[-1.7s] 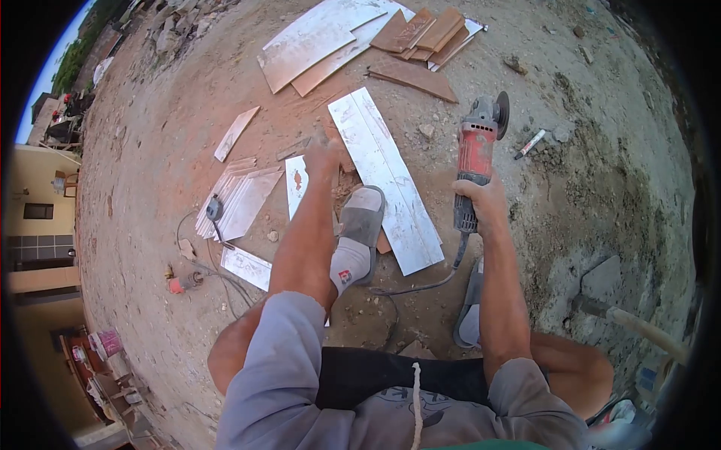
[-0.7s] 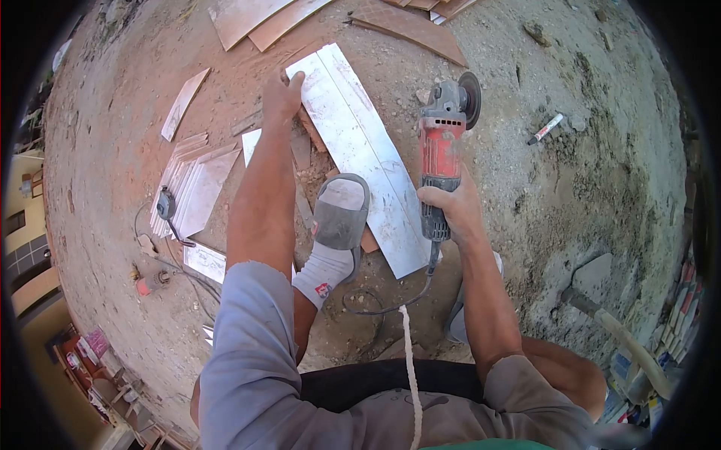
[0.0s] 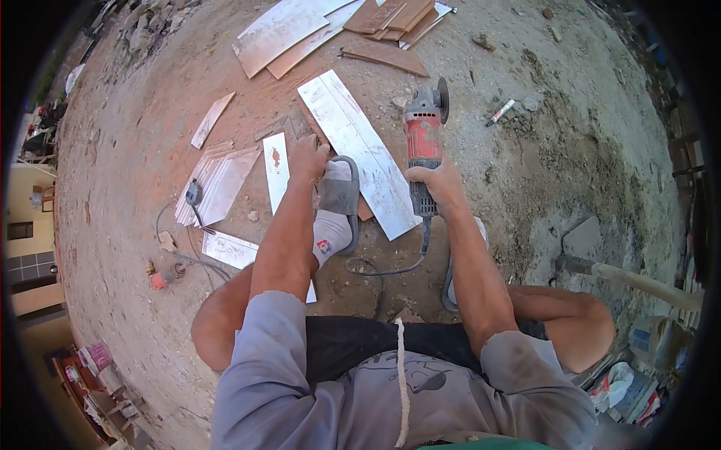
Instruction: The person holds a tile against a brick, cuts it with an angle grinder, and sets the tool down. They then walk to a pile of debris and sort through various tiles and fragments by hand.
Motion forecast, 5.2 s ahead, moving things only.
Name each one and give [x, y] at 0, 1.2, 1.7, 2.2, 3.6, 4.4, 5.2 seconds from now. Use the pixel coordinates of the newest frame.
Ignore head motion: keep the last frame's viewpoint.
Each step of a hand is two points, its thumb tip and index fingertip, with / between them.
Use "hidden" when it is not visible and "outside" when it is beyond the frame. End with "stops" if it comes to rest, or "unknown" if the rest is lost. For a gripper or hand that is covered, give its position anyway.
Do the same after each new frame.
red and grey angle grinder: [424, 144] [324, 97] [312, 94] stops
long white tile with a marked line: [360, 152] [352, 145] stops
left hand: [328, 147]/[315, 136] [318, 128]/[308, 135] stops
right hand: [409, 174]/[420, 158] [325, 121]/[343, 106] [313, 115]/[329, 105] [312, 113]/[328, 105] [309, 112]/[323, 110] stops

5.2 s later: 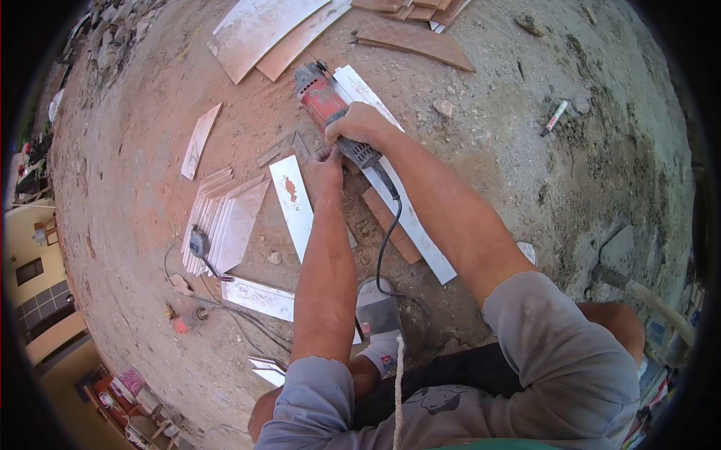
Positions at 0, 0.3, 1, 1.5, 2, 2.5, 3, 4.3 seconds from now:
red and grey angle grinder: [330, 110] [330, 111] [332, 113] [334, 115] [336, 117] [337, 119] [339, 122] [342, 127]
right hand: [331, 140]/[346, 132] [333, 140]/[347, 133] [337, 142]/[351, 137] [338, 145]/[353, 138] [339, 148]/[354, 141] [342, 149]/[356, 142] [344, 154]/[358, 146] [348, 159]/[362, 149]

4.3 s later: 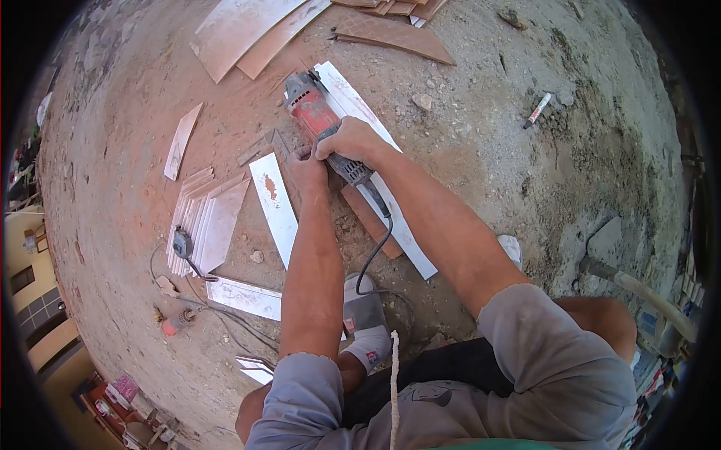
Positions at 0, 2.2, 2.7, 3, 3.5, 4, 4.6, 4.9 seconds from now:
red and grey angle grinder: [319, 123] [330, 135] [331, 135] [332, 137] [335, 140] stops
left hand: [320, 141]/[310, 150] [318, 143]/[311, 151] [319, 143]/[311, 152] [319, 142]/[311, 151] [320, 141]/[312, 152] [320, 142]/[312, 152] [313, 140]/[314, 148] [290, 111]/[289, 127]
right hand: [325, 155]/[339, 145] [335, 170]/[352, 154] [336, 170]/[353, 156] [337, 172]/[354, 156] [338, 177]/[357, 159] stops

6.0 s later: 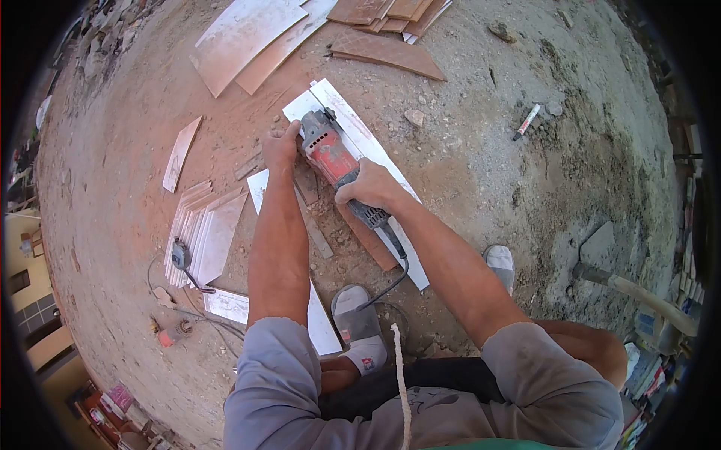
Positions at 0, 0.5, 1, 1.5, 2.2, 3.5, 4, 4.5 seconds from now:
red and grey angle grinder: [337, 165] [340, 169] [341, 170] [345, 175] [348, 178] [355, 182] [357, 186] [359, 188]

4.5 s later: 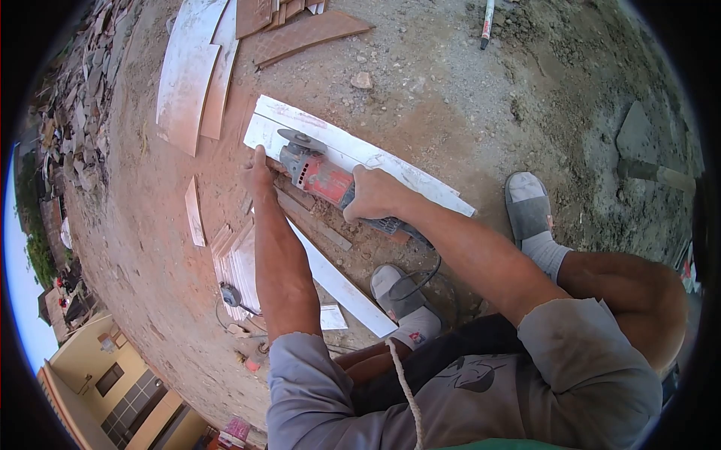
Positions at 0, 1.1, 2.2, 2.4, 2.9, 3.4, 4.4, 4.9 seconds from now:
red and grey angle grinder: [331, 183] [338, 187] [345, 190] [347, 190] [351, 193] [354, 196] [359, 199] [361, 199]
right hand: [355, 218]/[364, 183] [363, 221]/[370, 188] [369, 225]/[376, 190] [371, 226]/[378, 191] [376, 228]/[383, 194] [377, 228]/[385, 194] [385, 232]/[392, 199] [386, 233]/[395, 200]

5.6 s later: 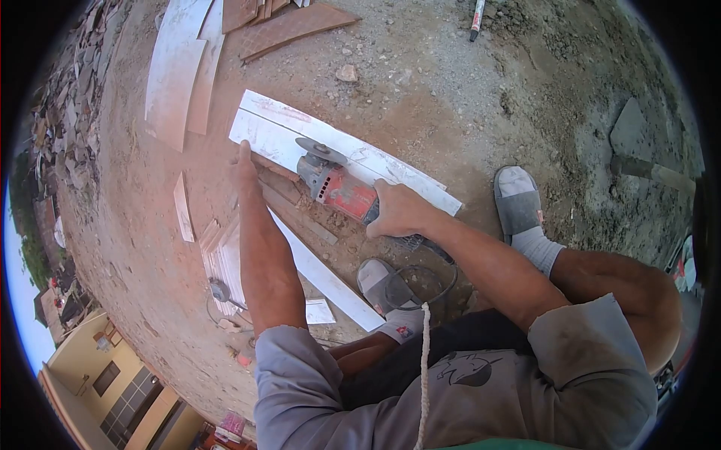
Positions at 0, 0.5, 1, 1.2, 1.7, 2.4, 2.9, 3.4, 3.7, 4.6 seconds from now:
red and grey angle grinder: [349, 196] [353, 197] [356, 199] [358, 200] [363, 202] [368, 206] [374, 209] [379, 212] [382, 214] [387, 216]

